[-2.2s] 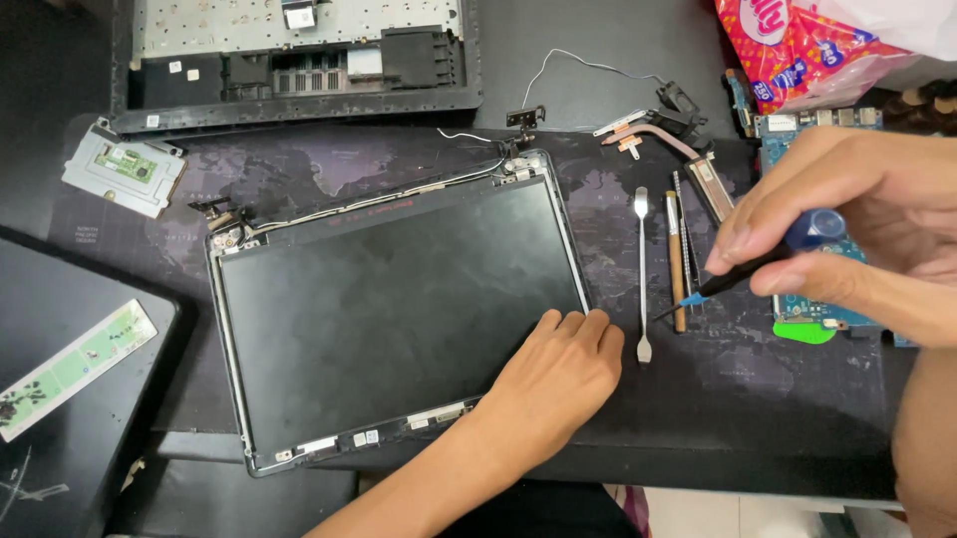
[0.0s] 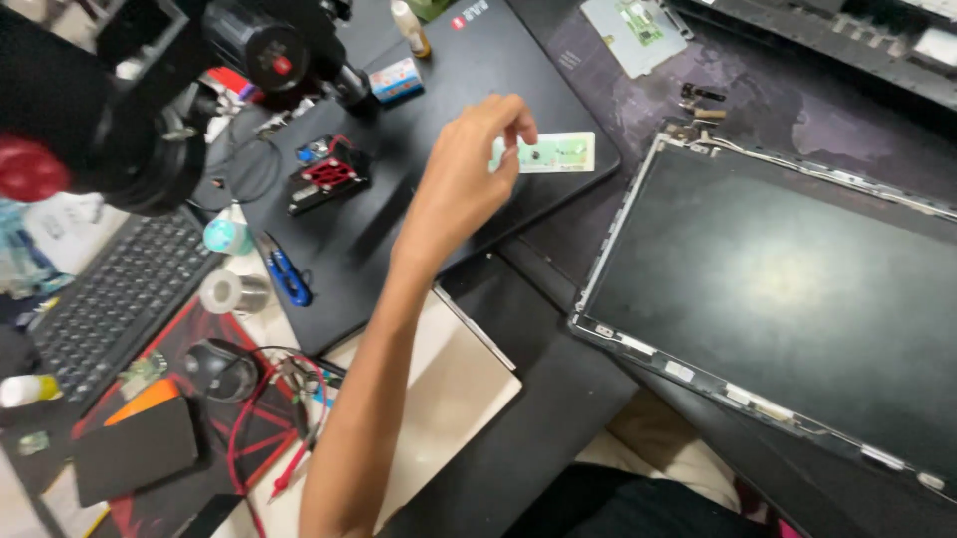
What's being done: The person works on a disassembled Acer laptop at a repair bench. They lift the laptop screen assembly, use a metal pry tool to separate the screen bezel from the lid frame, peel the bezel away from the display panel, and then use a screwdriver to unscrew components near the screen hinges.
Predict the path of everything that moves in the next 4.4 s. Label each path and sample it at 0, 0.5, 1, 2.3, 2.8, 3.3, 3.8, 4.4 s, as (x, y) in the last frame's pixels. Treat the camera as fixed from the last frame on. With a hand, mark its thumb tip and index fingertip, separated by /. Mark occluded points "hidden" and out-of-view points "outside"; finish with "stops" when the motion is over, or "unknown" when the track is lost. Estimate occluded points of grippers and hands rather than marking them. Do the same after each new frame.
left hand: (511, 151)/(522, 136) (499, 148)/(513, 135) (795, 175)/(814, 166) outside outside outside outside outside

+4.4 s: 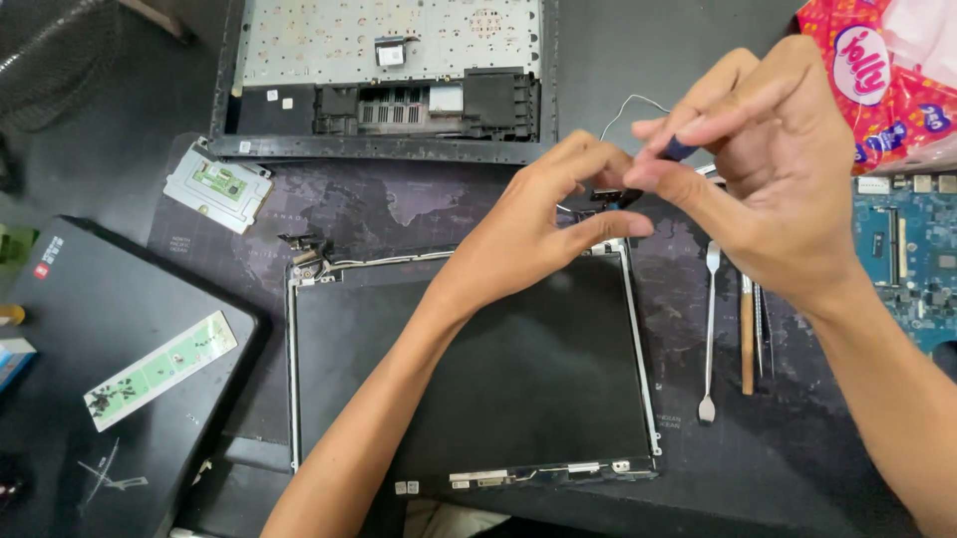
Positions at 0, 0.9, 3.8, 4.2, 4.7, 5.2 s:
black and blue precision screwdriver: (652, 167) (608, 184) hidden hidden hidden hidden
left hand: (646, 232)/(633, 183) (616, 226)/(585, 195) (142, 354)/(143, 354) (143, 344)/(135, 344) (200, 348)/(189, 340) (347, 313)/(334, 300)
right hand: (648, 170)/(708, 121) (607, 224)/(649, 158) unknown

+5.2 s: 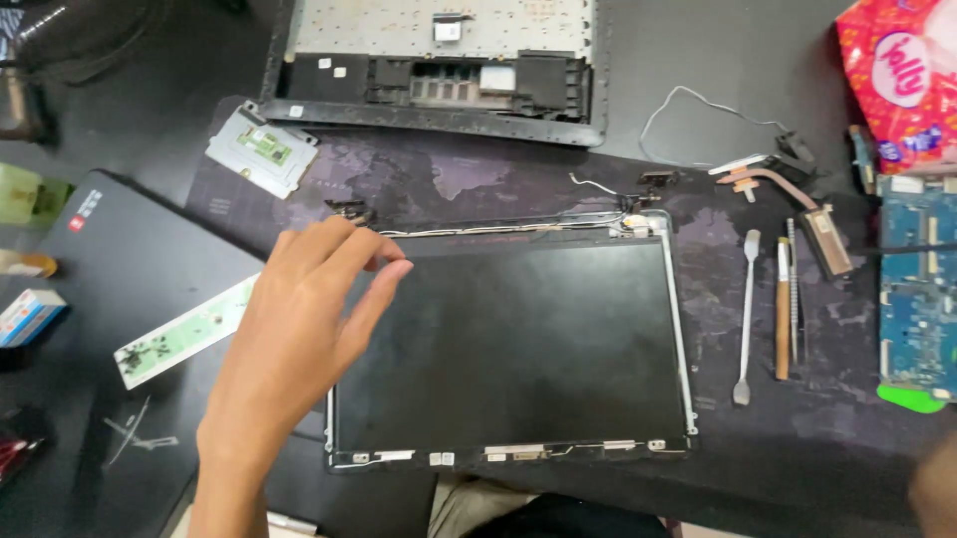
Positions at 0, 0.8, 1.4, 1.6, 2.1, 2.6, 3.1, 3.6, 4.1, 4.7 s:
black and blue precision screwdriver: hidden (798, 143) (752, 140) (780, 146) (763, 149) (732, 138) (769, 96) (727, 109) (723, 143) (730, 136)
left hand: (403, 274)/(390, 260) (701, 215)/(694, 188) (727, 186)/(750, 172) (744, 197)/(708, 177) (736, 207)/(722, 172) (665, 230)/(656, 184) (628, 226)/(619, 224) (627, 232)/(622, 225) stops
right hand: outside (871, 69)/(794, 168) (772, 143)/(760, 119) (756, 187)/(747, 153) (745, 181)/(729, 144) (732, 163)/(708, 136) (771, 102)/(850, 2) (724, 120)/(790, 43) (747, 132)/(815, 84) (748, 128)/(811, 81)

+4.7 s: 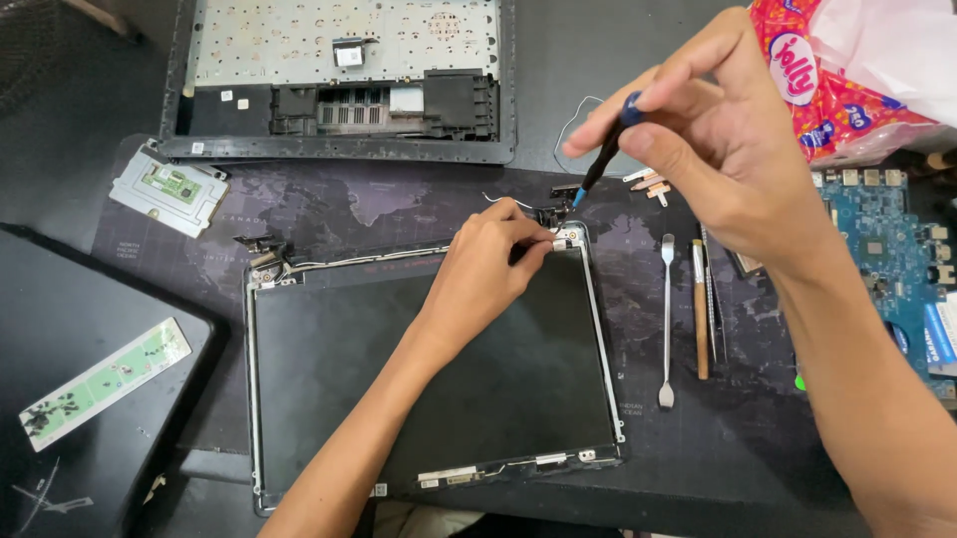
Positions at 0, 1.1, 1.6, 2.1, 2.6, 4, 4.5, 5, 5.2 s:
black and blue precision screwdriver: (603, 155) (587, 171) (672, 134) (487, 232) (281, 340) hidden hidden (489, 225) (466, 236)
left hand: (545, 247)/(547, 237) (545, 238)/(551, 218) (527, 245)/(524, 238) (127, 364)/(122, 361) (70, 388)/(72, 383) (74, 385)/(59, 382) (107, 384)/(88, 375) (93, 389)/(85, 379) (91, 381)/(93, 378)
right hand: (619, 146)/(664, 99) (596, 165)/(638, 97) (704, 118)/(722, 103) unknown

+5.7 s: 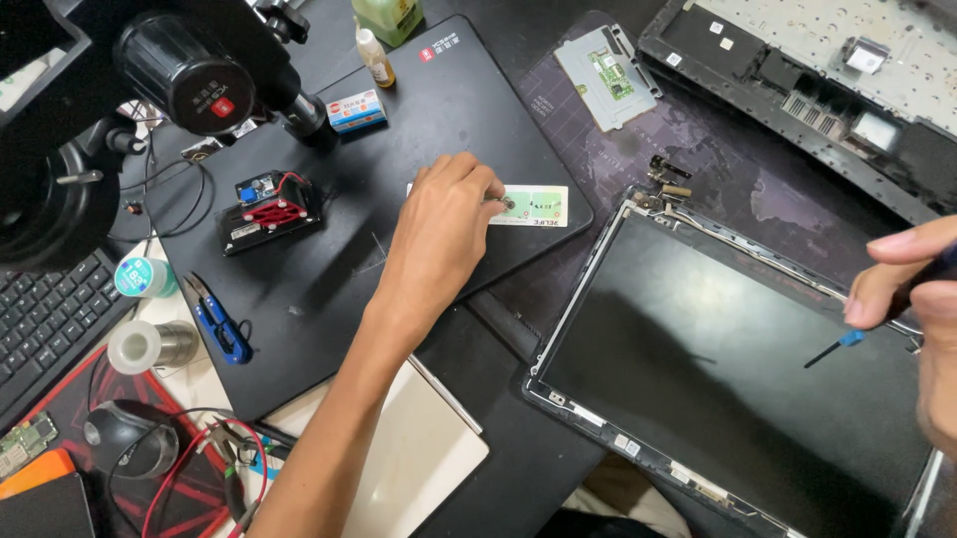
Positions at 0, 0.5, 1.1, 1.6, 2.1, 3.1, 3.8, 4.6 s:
black and blue precision screwdriver: (897, 302) (890, 307) (956, 310) outside outside outside outside outside
metal screen hinge with long rail: (926, 481) (926, 481) (926, 481) outside outside (801, 339) (780, 345) (848, 320)
left hand: (498, 207)/(495, 199) (494, 203)/(497, 199) (501, 213)/(498, 205) (766, 364)/(773, 334) (930, 443)/(923, 418) (939, 371)/(910, 365) (923, 359)/(896, 356) (806, 332)/(860, 322)
right hand: (934, 280)/(891, 270) (932, 274)/(884, 275) outside outside outside outside/(956, 365) (897, 400)/(921, 384) outside

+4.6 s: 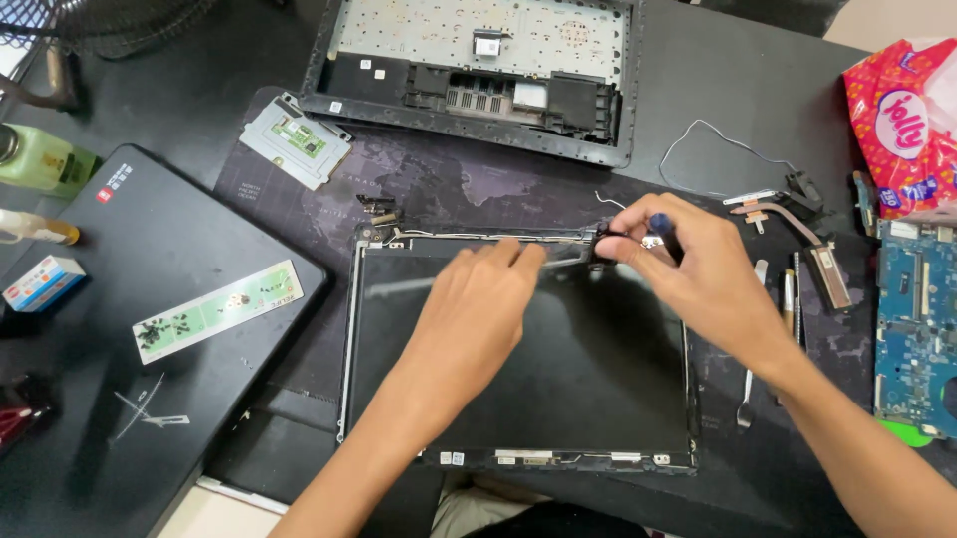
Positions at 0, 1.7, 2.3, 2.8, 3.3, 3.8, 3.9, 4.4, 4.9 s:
black and blue precision screwdriver: (668, 242) hidden (301, 412) (295, 399) (282, 426) (238, 455) (260, 444) (260, 439) (255, 464)
metal screen hinge with long rail: (523, 267) (420, 213) stops
left hand: (503, 291)/(530, 266) (358, 484)/(290, 404) (335, 452)/(295, 418) (326, 446)/(297, 419) (328, 447)/(298, 414) stops

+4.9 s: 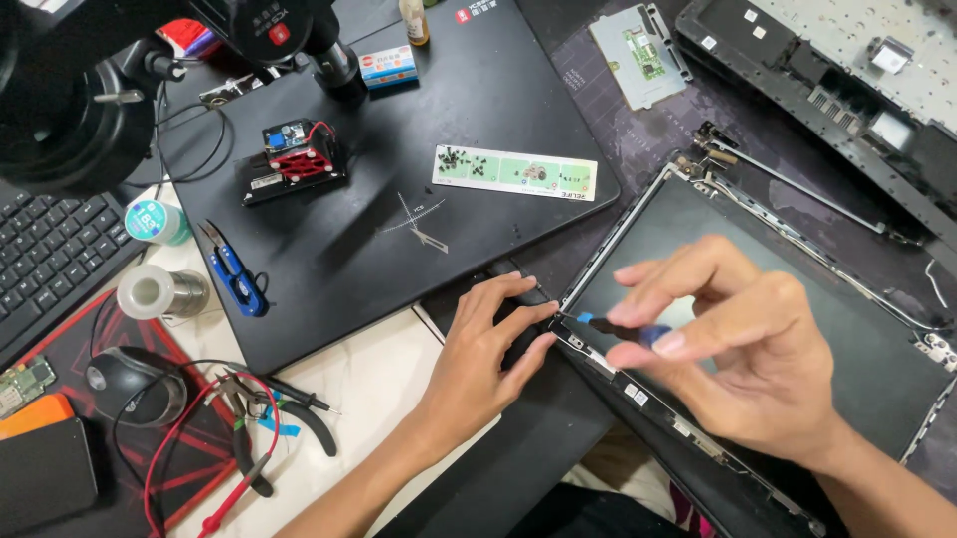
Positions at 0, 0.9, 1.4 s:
black and blue precision screwdriver: (616, 329) (625, 307) (630, 322)
right hand: (623, 367)/(676, 327) (647, 329)/(688, 298) (639, 352)/(685, 320)

